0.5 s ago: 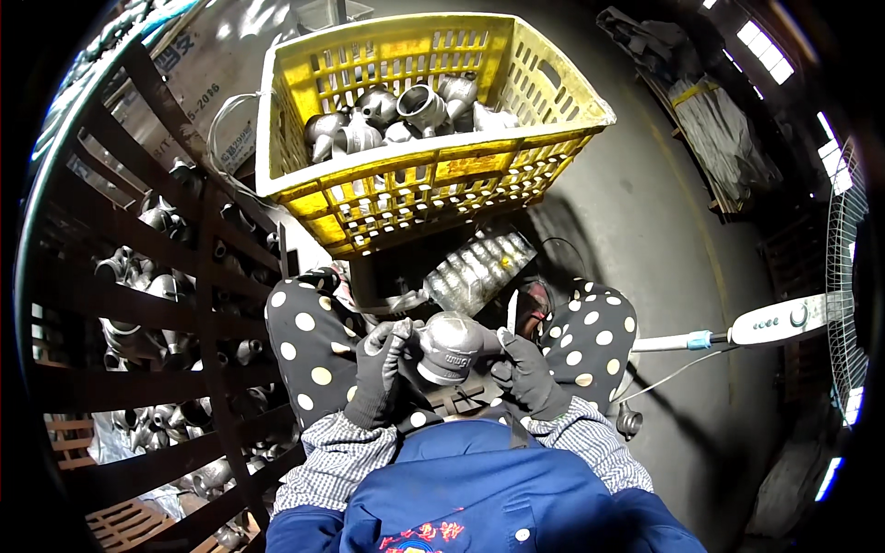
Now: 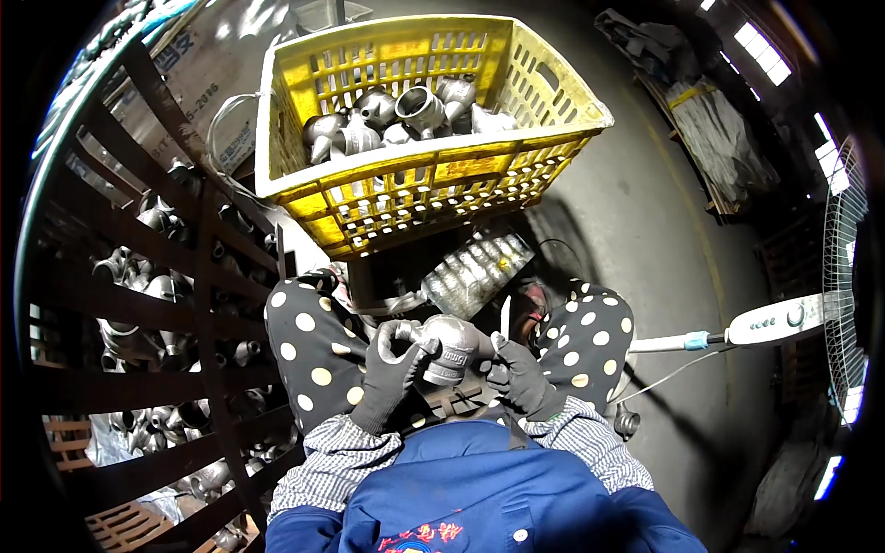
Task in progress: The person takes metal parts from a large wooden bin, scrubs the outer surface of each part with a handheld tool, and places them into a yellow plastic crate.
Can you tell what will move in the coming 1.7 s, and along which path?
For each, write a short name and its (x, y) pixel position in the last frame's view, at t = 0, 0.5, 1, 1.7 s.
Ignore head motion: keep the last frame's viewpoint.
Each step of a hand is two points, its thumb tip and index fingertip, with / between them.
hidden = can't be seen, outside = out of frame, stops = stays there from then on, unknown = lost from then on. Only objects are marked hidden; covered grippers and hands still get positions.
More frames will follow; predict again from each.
silver cast metal pipe fitting: (447, 348) (459, 333) (437, 324) (408, 318)
thin metal scraping tool: (505, 325) (512, 315) (491, 308) (441, 331)
left hand: (421, 345)/(409, 324) (407, 335)/(432, 341) (410, 356)/(411, 319) (396, 348)/(401, 326)
right hand: (497, 335)/(482, 350) (503, 332)/(488, 345) (471, 325)/(455, 326) (466, 359)/(452, 327)

